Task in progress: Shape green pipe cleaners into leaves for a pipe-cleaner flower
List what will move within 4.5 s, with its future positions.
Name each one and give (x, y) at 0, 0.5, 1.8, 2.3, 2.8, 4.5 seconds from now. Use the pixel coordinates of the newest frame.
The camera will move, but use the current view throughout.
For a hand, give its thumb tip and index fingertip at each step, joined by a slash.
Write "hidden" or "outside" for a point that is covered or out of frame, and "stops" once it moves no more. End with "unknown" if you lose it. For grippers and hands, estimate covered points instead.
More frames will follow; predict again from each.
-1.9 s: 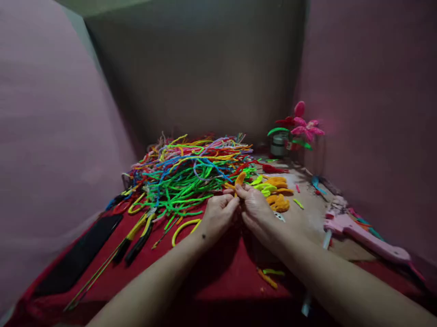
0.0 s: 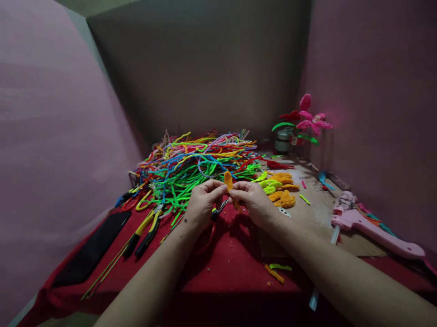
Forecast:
orange pipe-cleaner petal: (229, 183) (225, 186) (232, 183) (235, 180) (237, 179) (242, 177)
left hand: (228, 186)/(227, 191) (230, 191)/(232, 188) (232, 193)/(231, 197) (227, 186)/(227, 192) (238, 196)/(235, 202) (211, 207)/(220, 190)
right hand: (229, 193)/(229, 195) (230, 197)/(234, 202) (234, 188)/(236, 193) (235, 188)/(237, 189) (234, 185)/(237, 189) (242, 182)/(245, 183)

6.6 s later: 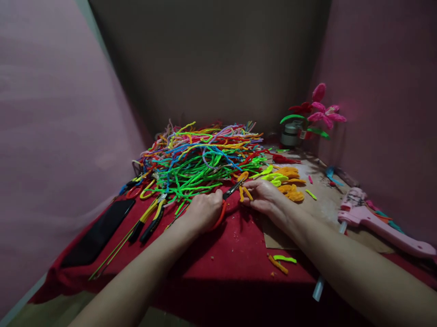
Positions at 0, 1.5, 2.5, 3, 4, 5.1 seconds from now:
orange pipe-cleaner petal: (242, 182) (227, 178) (225, 186) (224, 176) (219, 174) (239, 184)
scissors with red and yellow handles: (224, 200) (209, 203) stops
left hand: (216, 202)/(218, 200) (233, 180)/(230, 180) (225, 174)/(224, 179) (230, 177)/(226, 184) (226, 173)/(224, 180) (243, 192)/(237, 202)
right hand: (242, 188)/(246, 185) (229, 189)/(235, 198) (225, 199)/(232, 204) (225, 196)/(231, 203) (223, 195)/(224, 193) (240, 175)/(237, 176)

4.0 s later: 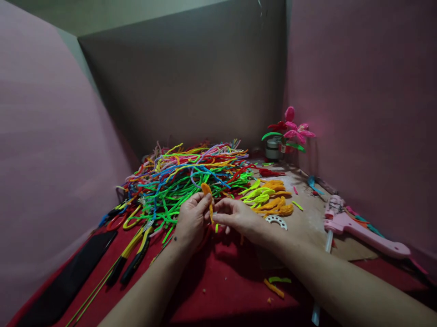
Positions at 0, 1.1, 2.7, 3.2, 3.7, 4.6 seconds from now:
orange pipe-cleaner petal: (208, 195) (227, 203) hidden hidden hidden hidden
left hand: (214, 194)/(213, 201) (232, 211)/(227, 223) unknown
right hand: (212, 217)/(214, 213) (228, 194)/(225, 195) (216, 254)/(218, 255) (216, 242)/(226, 243) (215, 237)/(226, 239) (216, 237)/(220, 240)

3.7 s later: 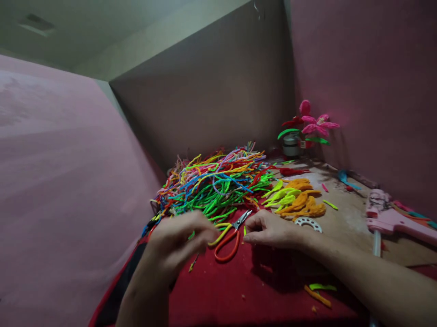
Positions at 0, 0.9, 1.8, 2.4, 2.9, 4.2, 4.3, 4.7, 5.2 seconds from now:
green pipe cleaner: hidden (200, 196) (184, 202) (247, 201) (243, 206) (230, 210) (232, 219) (223, 216) (249, 234)
left hand: (194, 220)/(200, 215) (176, 202)/(174, 204) (133, 249)/(127, 240) (223, 210)/(226, 214) (205, 189)/(208, 189) (178, 198)/(175, 200) (169, 200)/(168, 201) (178, 199)/(178, 200) (200, 196)/(200, 194)
right hand: (247, 241)/(258, 243) (247, 241)/(252, 245) (244, 238)/(231, 228) (261, 183)/(253, 189) (264, 181)/(253, 192) (269, 178)/(264, 186) (273, 175)/(268, 182) (245, 214)/(239, 221) (256, 194)/(250, 195)

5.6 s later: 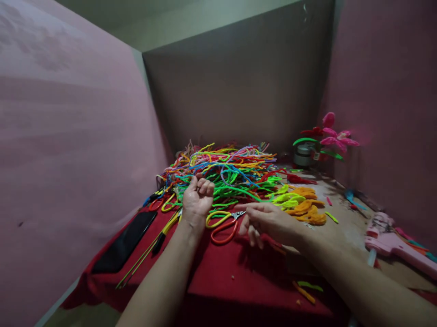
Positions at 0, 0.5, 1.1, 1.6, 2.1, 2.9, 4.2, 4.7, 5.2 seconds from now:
green pipe cleaner: (236, 190) (240, 192) (243, 200) (250, 218) (252, 225) (248, 187) (242, 192) (243, 178) (254, 187)
left hand: (196, 176)/(199, 177) (209, 178)/(216, 178) (209, 177)/(213, 179) (221, 178)/(226, 179) (245, 186)/(248, 182) (237, 169)/(236, 170) (227, 165)/(226, 167) (215, 164)/(211, 164) (262, 189)/(262, 191)
right hand: (249, 206)/(238, 211) (277, 174)/(273, 175) (279, 175)/(273, 174) (270, 180)/(261, 178) (257, 191)/(254, 199) (255, 197)/(252, 203) (249, 213)/(244, 216) (252, 205)/(260, 210) (252, 209)/(255, 213)

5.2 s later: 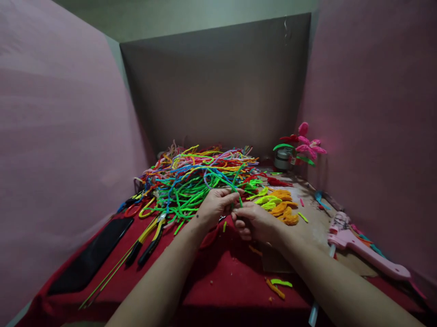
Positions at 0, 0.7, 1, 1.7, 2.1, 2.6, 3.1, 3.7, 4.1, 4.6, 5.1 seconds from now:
green pipe cleaner: (236, 193) (229, 186) (228, 188) (224, 193) (224, 192) (221, 195) (222, 192) (230, 190) (228, 184) stops
left hand: (242, 195)/(243, 197) (238, 192)/(237, 196) (234, 187)/(226, 198) (226, 183)/(218, 187) (223, 183)/(217, 183) (218, 180)/(213, 186) (214, 176)/(211, 183) (236, 192)/(228, 197) (238, 193)/(233, 197) (239, 197)/(232, 204) (241, 197)/(233, 203)
right hand: (233, 214)/(236, 218) (235, 204)/(235, 205) (231, 206)/(237, 216) (230, 209)/(229, 216) (233, 205)/(232, 210) (228, 213)/(233, 221) (231, 208)/(234, 215) (238, 203)/(234, 207) stops

